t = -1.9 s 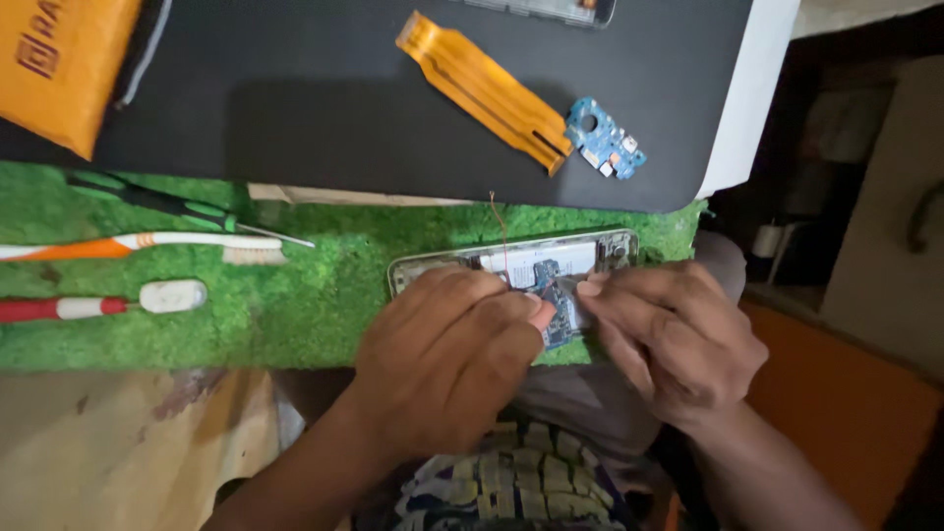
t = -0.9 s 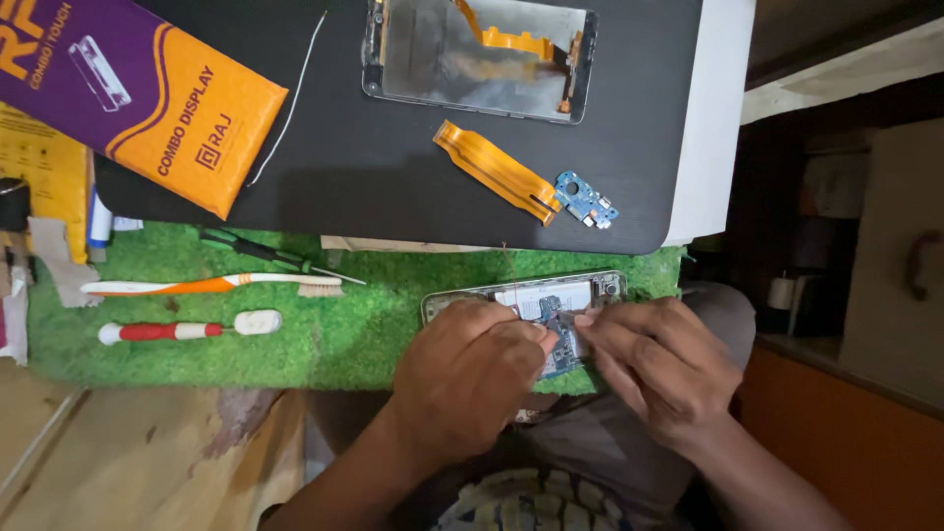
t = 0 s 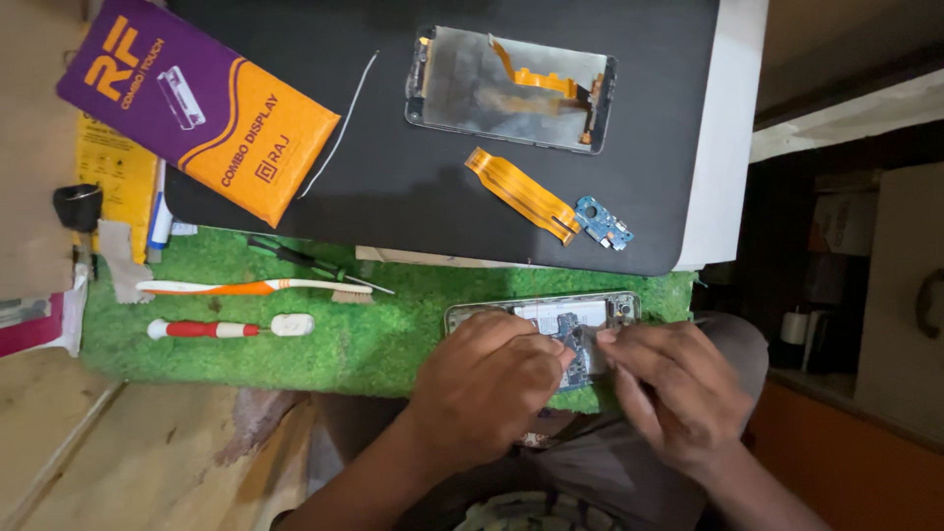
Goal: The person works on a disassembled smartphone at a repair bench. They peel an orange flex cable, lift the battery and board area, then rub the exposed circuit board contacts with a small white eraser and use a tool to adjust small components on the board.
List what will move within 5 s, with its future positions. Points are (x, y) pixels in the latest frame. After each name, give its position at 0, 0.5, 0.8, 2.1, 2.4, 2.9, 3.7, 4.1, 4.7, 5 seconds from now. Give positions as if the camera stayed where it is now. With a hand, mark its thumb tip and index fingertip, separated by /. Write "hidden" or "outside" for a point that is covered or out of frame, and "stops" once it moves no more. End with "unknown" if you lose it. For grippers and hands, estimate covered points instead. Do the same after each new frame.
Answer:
thin metal blade tool: (592, 333) (608, 337) (614, 337) (595, 354) stops
left hand: (562, 378)/(562, 358) (566, 389)/(570, 359) (574, 384)/(575, 362) (571, 395)/(559, 383) (571, 395)/(558, 385) stops
right hand: (612, 360)/(615, 337) (630, 355)/(632, 339) (636, 356)/(640, 339) (607, 372)/(616, 355) (606, 376)/(617, 358) (610, 377)/(620, 361) (607, 374)/(619, 357) stops

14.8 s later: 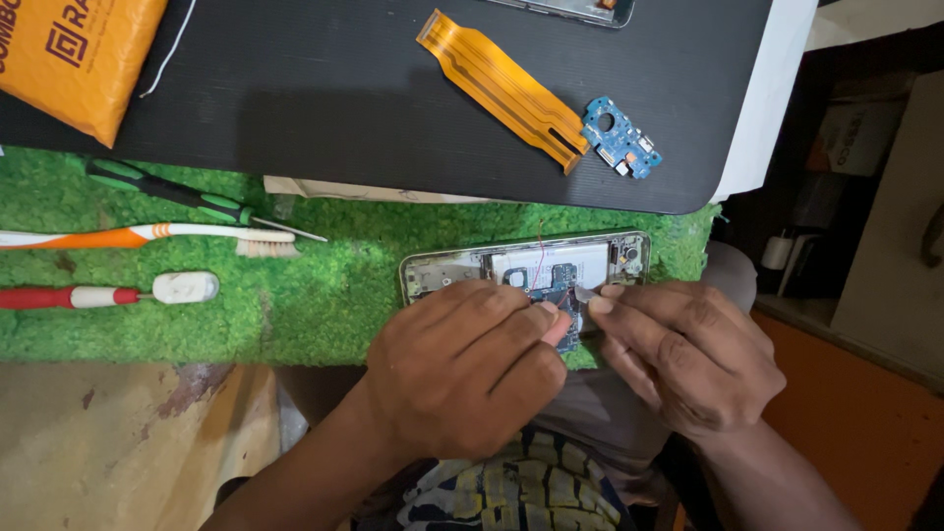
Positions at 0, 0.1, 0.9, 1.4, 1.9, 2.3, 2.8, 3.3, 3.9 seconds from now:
small white eraser: (184, 286) (184, 286) (184, 286) (184, 286) (184, 286) (184, 286) (335, 259) (542, 221) (612, 277)
thin metal blade tool: (586, 295) (585, 295) (585, 296) (586, 296) (599, 270) hidden hidden hidden hidden
blue phone motherboard with thin wire: (561, 298) (560, 298) (561, 299) (561, 300) (562, 288) (548, 260) (557, 257) (566, 253) (570, 281)
left hand: (564, 353)/(542, 349) (562, 352)/(540, 349) (562, 352)/(543, 346) (561, 354)/(543, 350) (558, 338)/(547, 338) (552, 311)/(553, 299) (558, 289)/(564, 273) (563, 298)/(562, 284) (564, 324)/(557, 313)
right hand: (592, 313)/(608, 302) (591, 316)/(609, 303) (595, 311)/(610, 304) (592, 312)/(610, 304) (622, 276)/(633, 266) (547, 228)/(559, 206) (252, 242)/(245, 238) (538, 237)/(547, 174) (610, 278)/(617, 249)

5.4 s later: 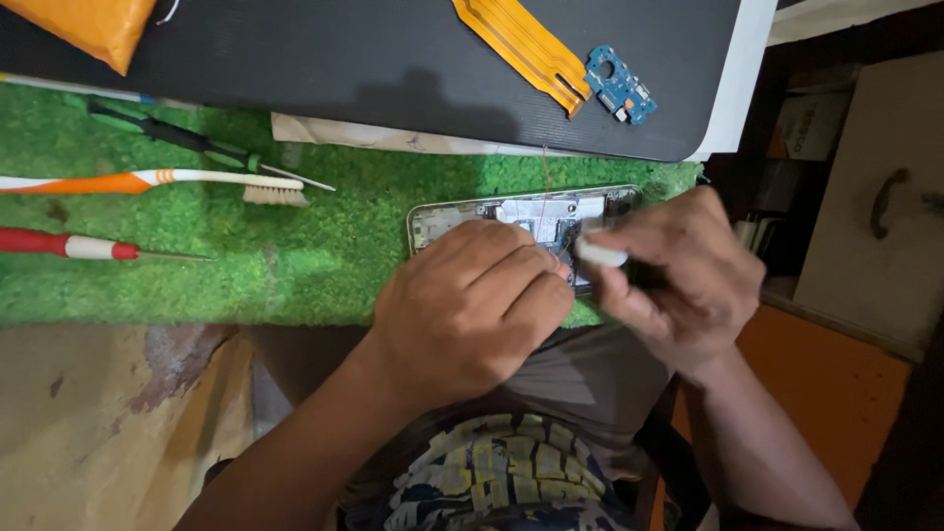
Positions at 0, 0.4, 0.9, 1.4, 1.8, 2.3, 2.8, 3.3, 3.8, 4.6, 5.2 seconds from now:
small white eraser: (600, 254) (591, 255) (590, 232) (581, 238) (580, 237) (584, 220) (582, 237) (585, 245) (580, 241) (581, 259) (595, 253)
left hand: (558, 301)/(545, 294) (556, 293)/(547, 289) (551, 286)/(543, 285) (542, 289)/(536, 276) (539, 285)/(529, 277) (536, 279)/(529, 274) (541, 280)/(528, 279) (541, 284)/(528, 286) stops
right hand: (585, 261)/(602, 229) (588, 256)/(602, 226) (583, 248)/(596, 218) (577, 245)/(588, 211) (571, 245)/(580, 215) (579, 236)/(592, 205) (575, 246)/(586, 222) (573, 254)/(581, 226) (576, 247)/(590, 224) (572, 260)/(579, 238) (571, 252)/(580, 225)

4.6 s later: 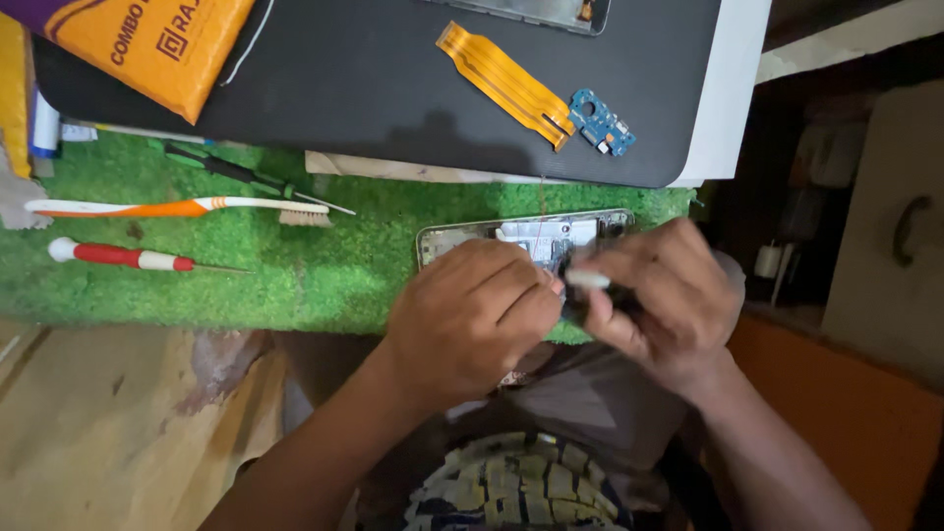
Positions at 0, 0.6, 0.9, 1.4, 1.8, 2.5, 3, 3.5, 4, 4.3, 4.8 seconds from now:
small white eraser: (587, 279) (599, 273) (594, 252) (668, 150) (646, 140) (650, 150) stops
thin metal blade tool: hidden hidden hidden hidden hidden hidden (596, 265) (611, 279) stops
right hand: (581, 280)/(586, 259) (580, 273)/(586, 247) (601, 267)/(610, 238) (688, 161)/(702, 129) (647, 170)/(672, 134) (571, 236)/(576, 209) (616, 284)/(623, 259) (606, 286)/(614, 261) (605, 287)/(610, 266) stops

